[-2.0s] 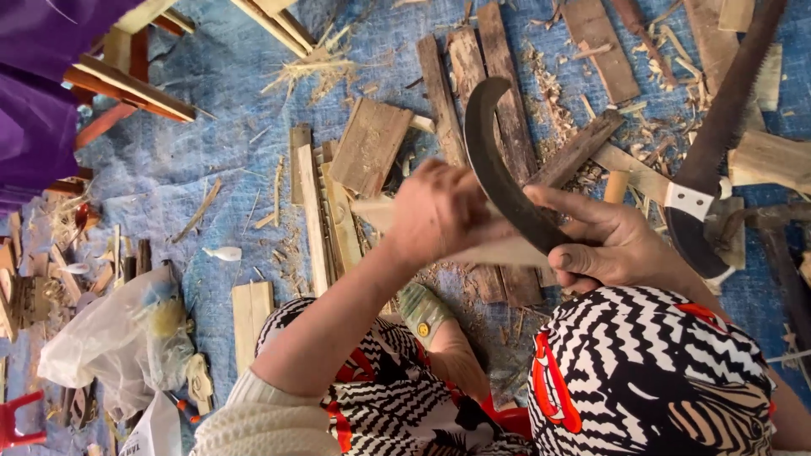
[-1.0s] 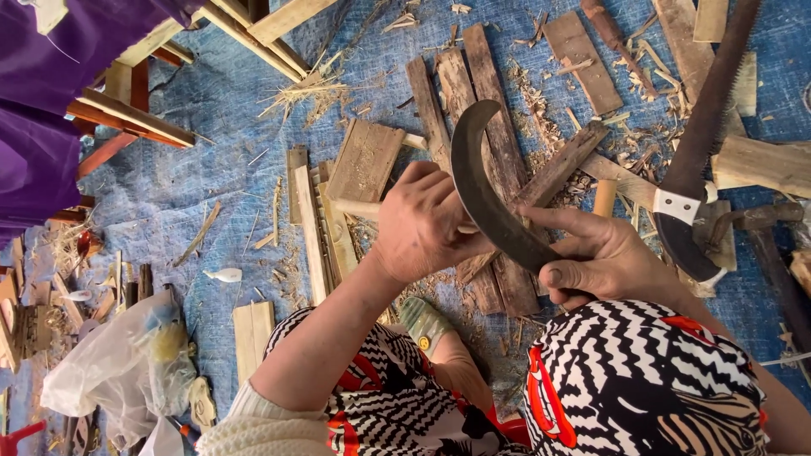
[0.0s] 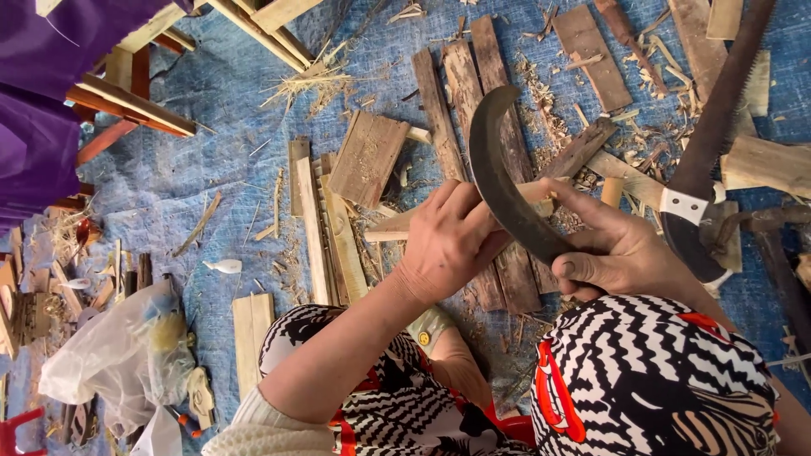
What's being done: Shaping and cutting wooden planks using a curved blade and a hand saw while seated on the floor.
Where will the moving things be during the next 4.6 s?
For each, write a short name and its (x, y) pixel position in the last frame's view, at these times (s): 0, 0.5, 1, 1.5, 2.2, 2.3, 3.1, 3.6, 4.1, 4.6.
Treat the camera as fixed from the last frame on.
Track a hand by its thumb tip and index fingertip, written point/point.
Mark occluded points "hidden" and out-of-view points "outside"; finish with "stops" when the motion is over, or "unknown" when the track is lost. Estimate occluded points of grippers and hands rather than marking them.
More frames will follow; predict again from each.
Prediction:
curved billhook knife with long wooden handle: (516, 217) (512, 220) (567, 201) (536, 130) (526, 141) (521, 143) (538, 193) (504, 231) (501, 228) (494, 229)
wide pale wooden board with trimmed corner: (459, 212) (455, 219) (503, 221) (509, 178) (513, 188) (508, 186) (471, 253) (440, 245) (439, 246) (432, 256)
left hand: (512, 223)/(505, 203) (507, 248)/(515, 237) (503, 234)/(487, 226) (519, 221)/(503, 202) (525, 214)/(500, 213) (529, 217)/(503, 204) (433, 146)/(449, 153) (466, 113)/(468, 139) (477, 121)/(482, 142) (467, 138)/(455, 173)
right hand: (560, 272)/(544, 184) (561, 279)/(542, 211) (607, 245)/(601, 155) (538, 190)/(549, 179) (518, 197)/(548, 214) (514, 201)/(542, 217) (568, 207)/(554, 111) (528, 277)/(510, 167) (543, 299)/(517, 189) (540, 300)/(513, 208)

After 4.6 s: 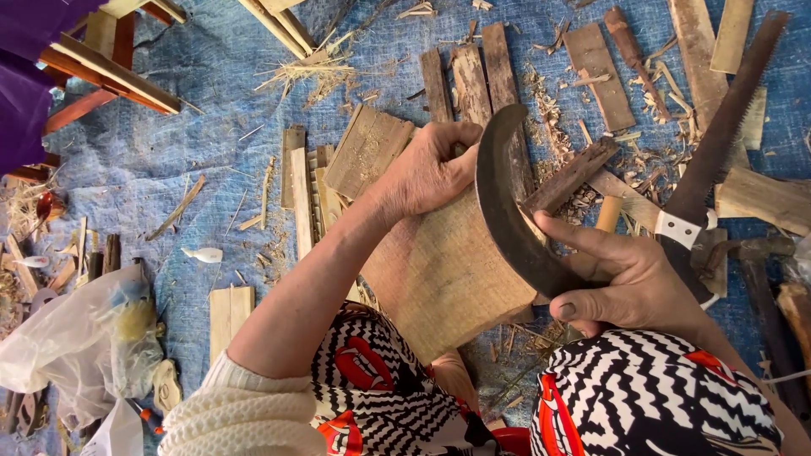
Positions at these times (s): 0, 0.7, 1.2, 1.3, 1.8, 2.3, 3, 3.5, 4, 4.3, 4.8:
curved billhook knife with long wooden handle: (517, 241) (508, 237) (514, 237) (513, 238) (520, 249) (526, 239) (528, 259) (647, 188) (715, 203) (767, 214) (767, 214)
wide pale wooden board with trimmed corner: (446, 263) (452, 291) (443, 255) (443, 253) (451, 264) (458, 290) (457, 273) (412, 306) (411, 314) (466, 285) (526, 223)
left hand: (495, 145)/(476, 179) (488, 159)/(476, 185) (494, 137)/(495, 152) (504, 141)/(493, 162) (530, 163)/(505, 177) (501, 160)/(499, 180) (525, 162)/(502, 179) (457, 186)/(449, 208) (443, 190)/(458, 216) (493, 172)/(510, 193) (515, 199)/(505, 187)
right hand: (560, 317)/(539, 222) (562, 310)/(541, 207) (559, 310)/(533, 203) (559, 313)/(533, 203) (572, 331)/(547, 234) (571, 328)/(546, 235) (571, 332)/(547, 233) (637, 206)/(664, 154) unknown

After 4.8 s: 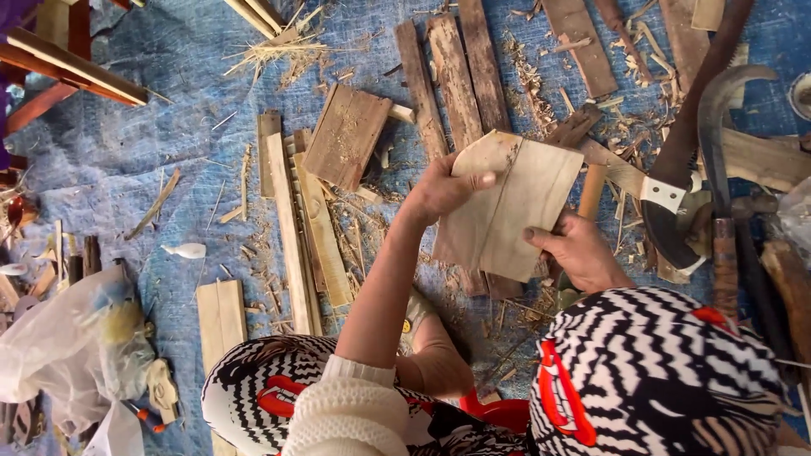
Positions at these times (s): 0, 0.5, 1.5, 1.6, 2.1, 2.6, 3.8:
wide pale wooden board with trimmed corner: (507, 206) (494, 192) (518, 182) (523, 197) (549, 225) (519, 220) (509, 210)
left hand: (494, 185)/(483, 172) (492, 168)/(486, 148) (475, 173)/(476, 154) (477, 186)/(480, 163) (495, 220)/(497, 188) (454, 217)/(456, 185) (464, 212)/(453, 189)
right hand: (531, 238)/(534, 224) (592, 286)/(594, 275) (649, 233)/(650, 185) (673, 219)/(685, 154) (682, 172)/(691, 143) (663, 249)/(694, 192) (682, 287)/(706, 273)

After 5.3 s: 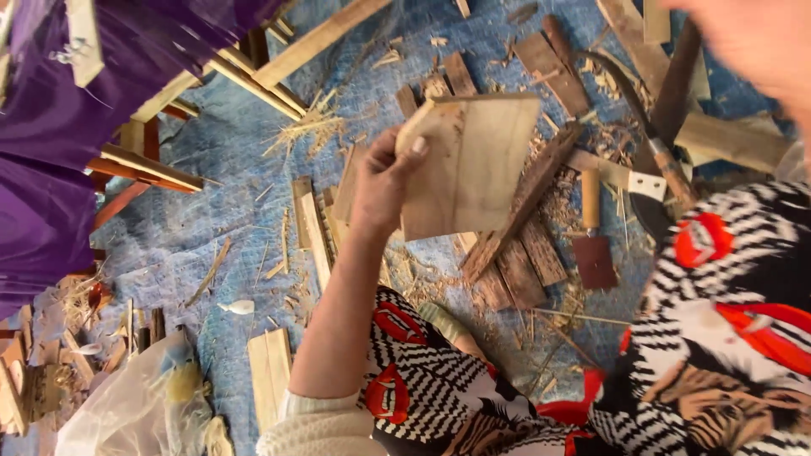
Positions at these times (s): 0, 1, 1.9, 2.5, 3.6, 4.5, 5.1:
curved billhook knife with long wooden handle: (649, 129) (659, 135) (493, 122) (407, 118) (470, 150) (458, 152) (455, 156)
wide pale wooden board with trimmed corner: (466, 165) (465, 170) (513, 221) (509, 222) (426, 193) (437, 190) (446, 172)
left hand: (420, 146)/(419, 137) (456, 160)/(446, 155) (489, 186)/(486, 174) (493, 185)/(500, 174) (434, 170)/(432, 139) (439, 159)/(436, 156) (453, 167)/(446, 173)
right hand: outside/(633, 35) (649, 170)/(656, 171) (557, 170)/(560, 163) (417, 59)/(415, 29) (477, 188)/(456, 98) (474, 190)/(455, 117) (475, 197)/(450, 130)

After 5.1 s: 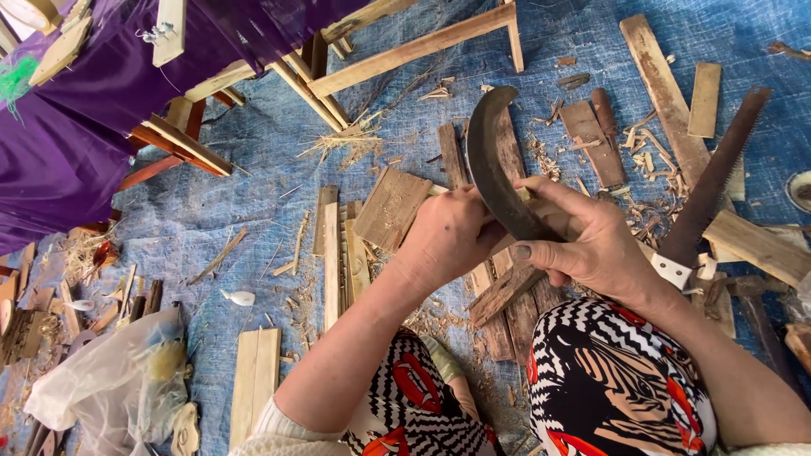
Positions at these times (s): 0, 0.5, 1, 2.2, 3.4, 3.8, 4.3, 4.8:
curved billhook knife with long wooden handle: (511, 209) (511, 194) (502, 195) (524, 192) (528, 192) (528, 193) (535, 197) (538, 195)
wide pale wooden board with trimmed corner: (497, 222) (478, 251) (469, 239) (460, 190) (460, 207) (450, 160) (450, 188) (472, 215)
left hand: (505, 218)/(497, 223) (513, 220)/(520, 212) (501, 220)/(474, 219) (502, 193)/(511, 176) (519, 223)/(523, 191) (513, 193)/(521, 159) (521, 213)/(530, 185) (519, 210)/(525, 198)
right hand: (527, 257)/(514, 185) (514, 232)/(511, 172) (505, 229)/(510, 176) (533, 231)/(534, 156) (538, 238)/(542, 185) (535, 234)/(539, 154) (540, 239)/(541, 181) (550, 237)/(542, 192)

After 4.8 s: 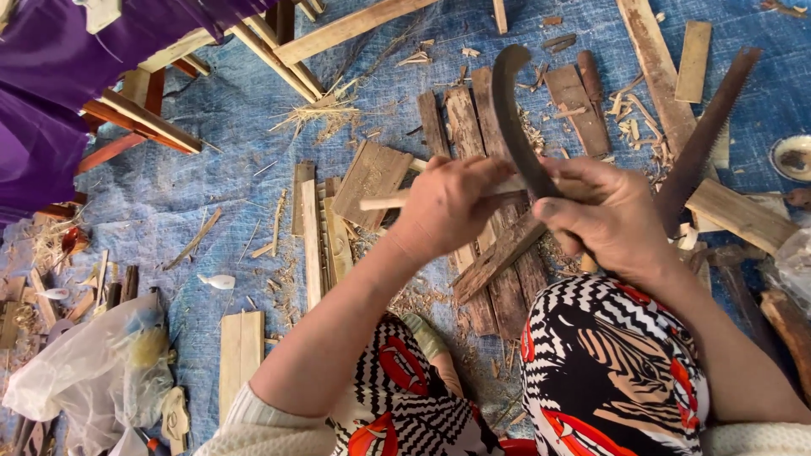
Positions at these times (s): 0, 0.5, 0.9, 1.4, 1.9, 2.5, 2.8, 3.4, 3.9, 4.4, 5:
curved billhook knife with long wooden handle: (532, 171) (533, 172) (533, 178) (526, 185) (542, 172) (533, 176) (547, 175) (631, 175) (629, 128) (626, 163) (622, 210)
wide pale wooden board with trimmed corner: (463, 194) (485, 214) (485, 212) (495, 240) (501, 239) (473, 169) (489, 195) (510, 177) (601, 224) (582, 223) (534, 172)
left hand: (512, 188)/(519, 175) (502, 181)/(505, 156) (517, 171)/(512, 158) (513, 196)/(510, 190) (546, 222)/(542, 192) (524, 185)/(524, 172) (549, 225)/(552, 202) (477, 173)/(470, 157) (570, 259)/(567, 152) (564, 171)/(537, 154) (519, 118)/(482, 144)
right hand: (544, 216)/(536, 167) (551, 215)/(532, 152) (547, 221)/(535, 144) (542, 239)/(538, 167) (556, 232)/(548, 176) (551, 239)/(551, 155) (559, 234)/(569, 193) (632, 179)/(609, 108) (617, 192)/(607, 151) (702, 179)/(662, 166) (614, 259)/(634, 149)

